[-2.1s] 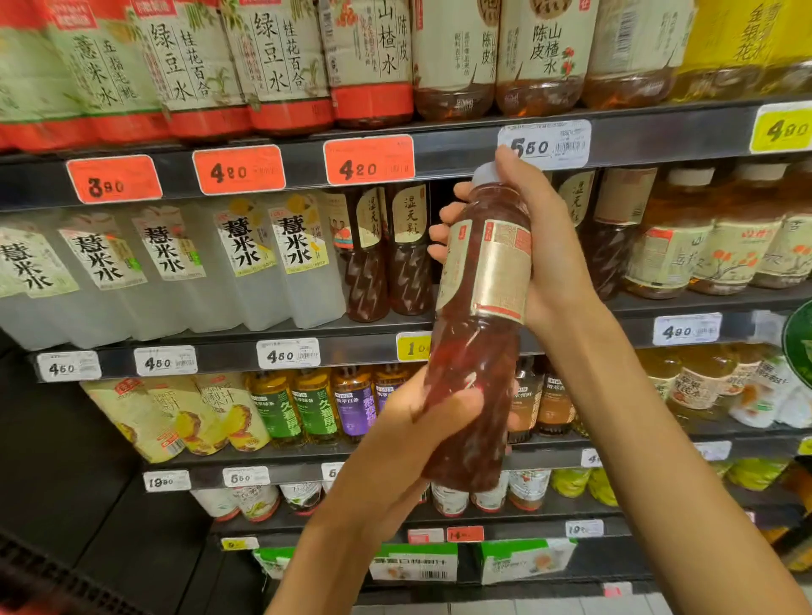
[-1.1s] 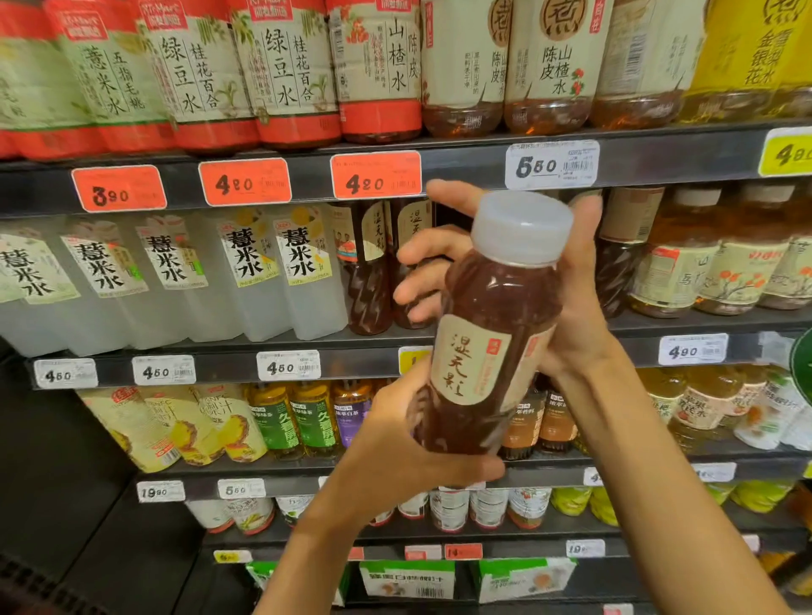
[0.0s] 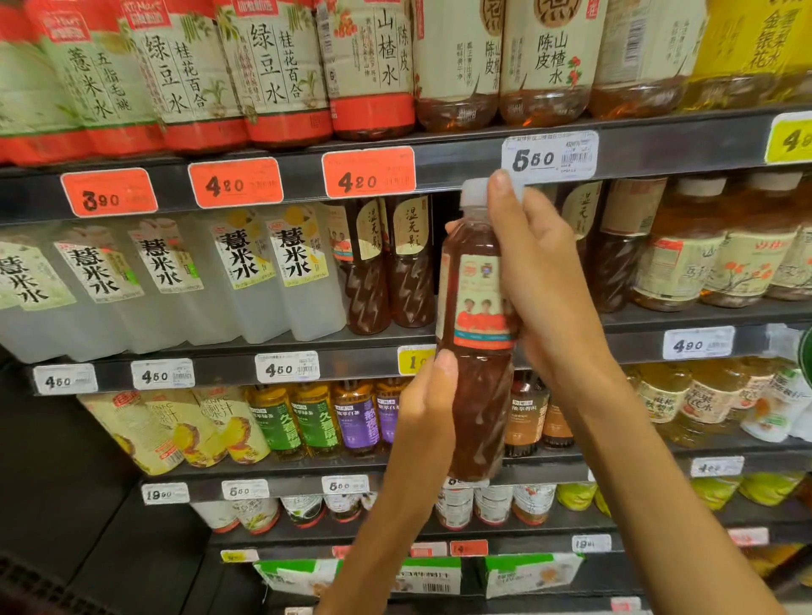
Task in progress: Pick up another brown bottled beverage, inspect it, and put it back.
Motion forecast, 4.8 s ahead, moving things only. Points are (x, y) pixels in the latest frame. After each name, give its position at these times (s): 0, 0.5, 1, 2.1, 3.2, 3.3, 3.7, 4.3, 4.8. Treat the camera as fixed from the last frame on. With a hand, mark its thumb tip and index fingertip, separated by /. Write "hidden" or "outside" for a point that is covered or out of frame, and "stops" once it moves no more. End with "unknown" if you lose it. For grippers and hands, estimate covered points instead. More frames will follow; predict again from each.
dark brown drink bottle with white cap: (480, 332) (485, 335) (492, 359) (480, 372) (484, 342) (479, 344) (491, 369) (483, 371) (477, 366)
left hand: (447, 347)/(483, 350) (429, 342)/(491, 357) (445, 348)/(545, 398) (474, 355)/(539, 362) (497, 417)/(468, 350) (489, 418)/(460, 349) (517, 487)/(500, 397) (466, 374)/(555, 423) (441, 364)/(539, 417)
right hand: (490, 180)/(467, 207) (487, 187)/(457, 211) (484, 181)/(440, 218) (469, 266)/(457, 283) (506, 270)/(439, 282) (506, 277)/(436, 284) (532, 193)/(444, 207) (530, 204)/(460, 221) (510, 193)/(445, 208)

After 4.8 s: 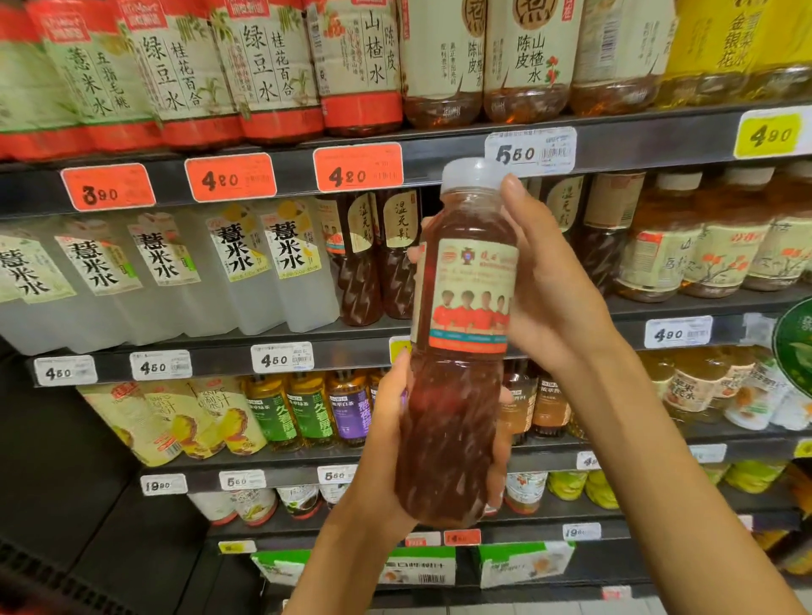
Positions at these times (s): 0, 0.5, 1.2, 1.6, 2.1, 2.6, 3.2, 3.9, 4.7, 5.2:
dark brown drink bottle with white cap: (459, 349) (453, 334) (465, 354) (456, 287) (449, 256) (448, 252) stops
dark brown drink bottle with white cap: (508, 207) (508, 207) (508, 207) (508, 207) (508, 207) (508, 207) (508, 207) (502, 243) (495, 283) (514, 331)
left hand: (425, 346)/(517, 395) (413, 342)/(483, 363) (458, 343)/(480, 367) (484, 349)/(448, 312) (469, 290)/(419, 249) (460, 308)/(412, 259) (467, 282)/(417, 255) (483, 314)/(462, 277) (500, 358)/(477, 311) (542, 425)/(526, 358)
right hand: (487, 184)/(428, 200) (480, 165)/(419, 204) (461, 218)/(446, 238) (431, 257)/(458, 232) (432, 205)/(457, 204) (435, 218)/(467, 211) (502, 210)/(511, 228) (492, 204)/(515, 167) (493, 228)/(510, 197) (518, 196)/(493, 205)

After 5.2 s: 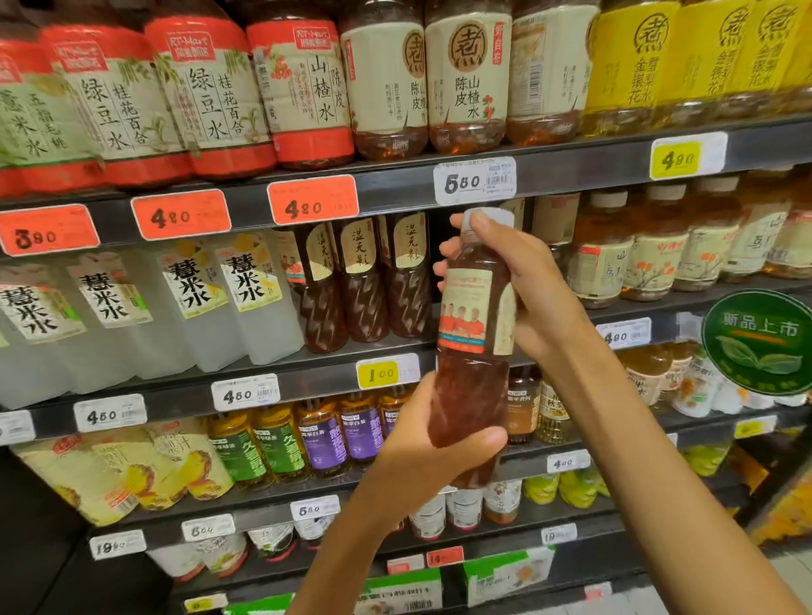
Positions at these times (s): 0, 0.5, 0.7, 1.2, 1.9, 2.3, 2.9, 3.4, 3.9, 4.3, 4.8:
dark brown drink bottle with white cap: (473, 349) (531, 370) (565, 347) (614, 353) (590, 365) (594, 371) (576, 381) (563, 396) (577, 348) (575, 308) (573, 354)
left hand: (506, 437)/(487, 373) (556, 428)/(554, 402) (577, 362)/(592, 389) (578, 366)/(642, 393) (569, 393)/(634, 405) (580, 393)/(667, 423) (577, 370)/(663, 411) (606, 379)/(630, 380) (625, 416)/(571, 389) (588, 410)/(550, 357) (579, 445)/(549, 374)
right hand: (467, 222)/(445, 231) (524, 198)/(490, 232) (561, 190)/(526, 224) (597, 205)/(564, 238) (575, 203)/(535, 240) (580, 199)/(524, 235) (554, 241)/(513, 270) (507, 280)/(480, 305) (569, 207)/(534, 219) (628, 202)/(541, 210) (628, 316)/(541, 285)

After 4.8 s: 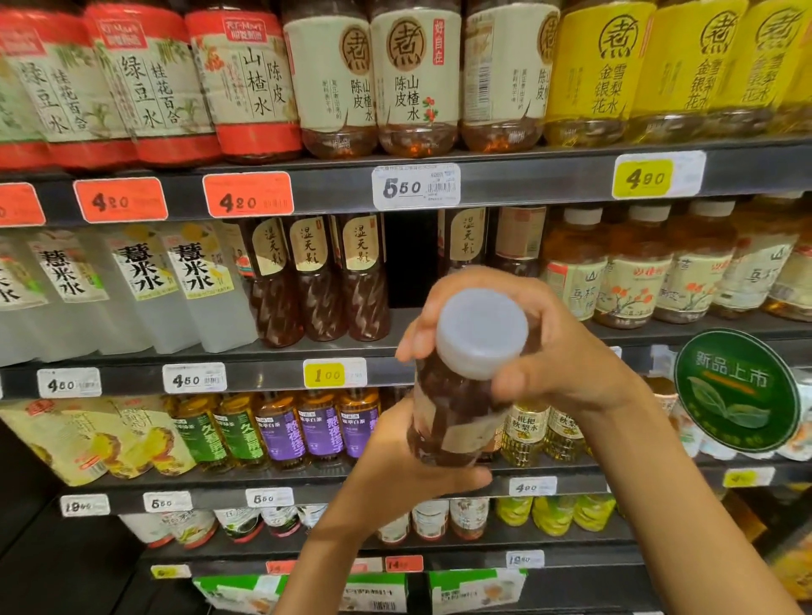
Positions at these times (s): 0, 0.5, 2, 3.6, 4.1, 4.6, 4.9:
dark brown drink bottle with white cap: (463, 383) (457, 374) (447, 392) (475, 389) (472, 410) (461, 398) (467, 397)
left hand: (486, 478)/(469, 398) (450, 397)/(468, 384) (442, 393)/(516, 454) (446, 370)/(492, 410) (454, 400)/(538, 452) (428, 374)/(522, 439) (456, 379)/(554, 444)
right hand: (463, 354)/(410, 307) (475, 251)/(452, 257) (467, 223)/(401, 246) (471, 211)/(449, 237) (476, 218)/(436, 240) (490, 203)/(432, 226) (489, 221)/(433, 231)

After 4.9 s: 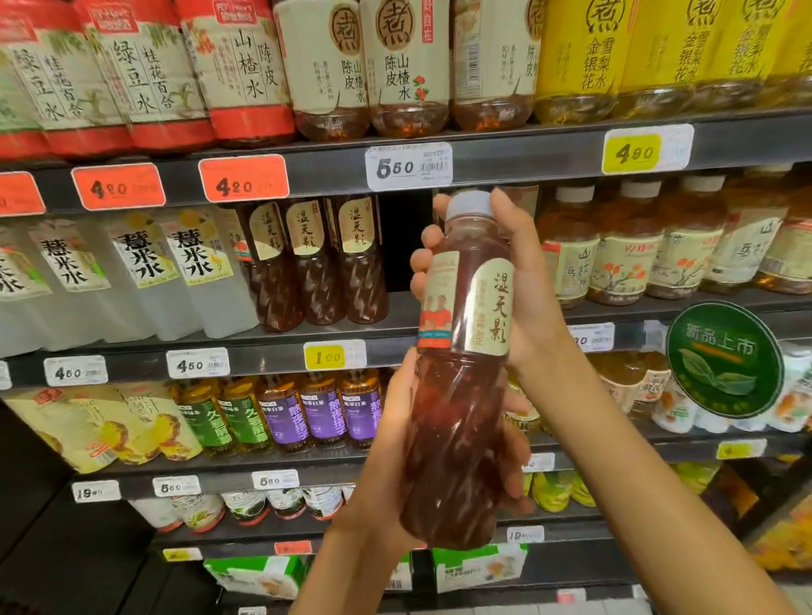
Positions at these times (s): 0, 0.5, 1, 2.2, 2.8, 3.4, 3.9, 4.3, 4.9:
dark brown drink bottle with white cap: (461, 365) (472, 365) (467, 371) (446, 336) (449, 348) (446, 350) (437, 351) (445, 327) (451, 343)
left hand: (450, 348)/(545, 408) (473, 367)/(525, 361) (513, 414)/(532, 396) (468, 432)/(456, 372) (418, 348)/(506, 392) (424, 353)/(497, 407) (413, 347)/(486, 399) (399, 343)/(468, 366) (417, 349)/(492, 382)
right hand: (479, 195)/(426, 207) (449, 244)/(419, 270) (446, 242)/(424, 257) (435, 238)/(386, 220) (474, 191)/(420, 220) (466, 197)/(415, 222) (435, 199)/(400, 223) (456, 195)/(422, 224) (456, 189)/(416, 220)

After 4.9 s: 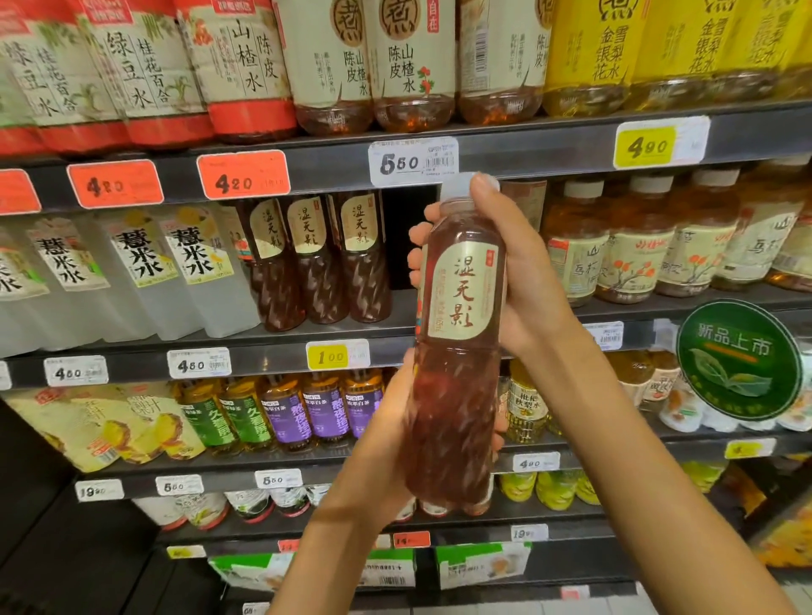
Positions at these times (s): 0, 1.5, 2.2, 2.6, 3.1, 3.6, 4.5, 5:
dark brown drink bottle with white cap: (458, 345) (413, 256) (414, 254) (412, 248) stops
dark brown drink bottle with white cap: (458, 193) (458, 193) (458, 193) (458, 193) (459, 235) (461, 235) (478, 335) (481, 354)
left hand: (423, 351)/(501, 385) (440, 303)/(392, 259) (429, 316)/(385, 271) (426, 307)/(393, 290) (436, 296)/(391, 271) (456, 301)/(413, 269) (501, 433)/(488, 378) (459, 368)/(517, 401)
right hand: (464, 185)/(422, 218) (399, 220)/(416, 214) (401, 247)/(435, 210) (443, 226)/(467, 208) (450, 219)/(456, 221) (453, 214)/(476, 205) (492, 218)/(468, 217) (497, 207)/(466, 220)

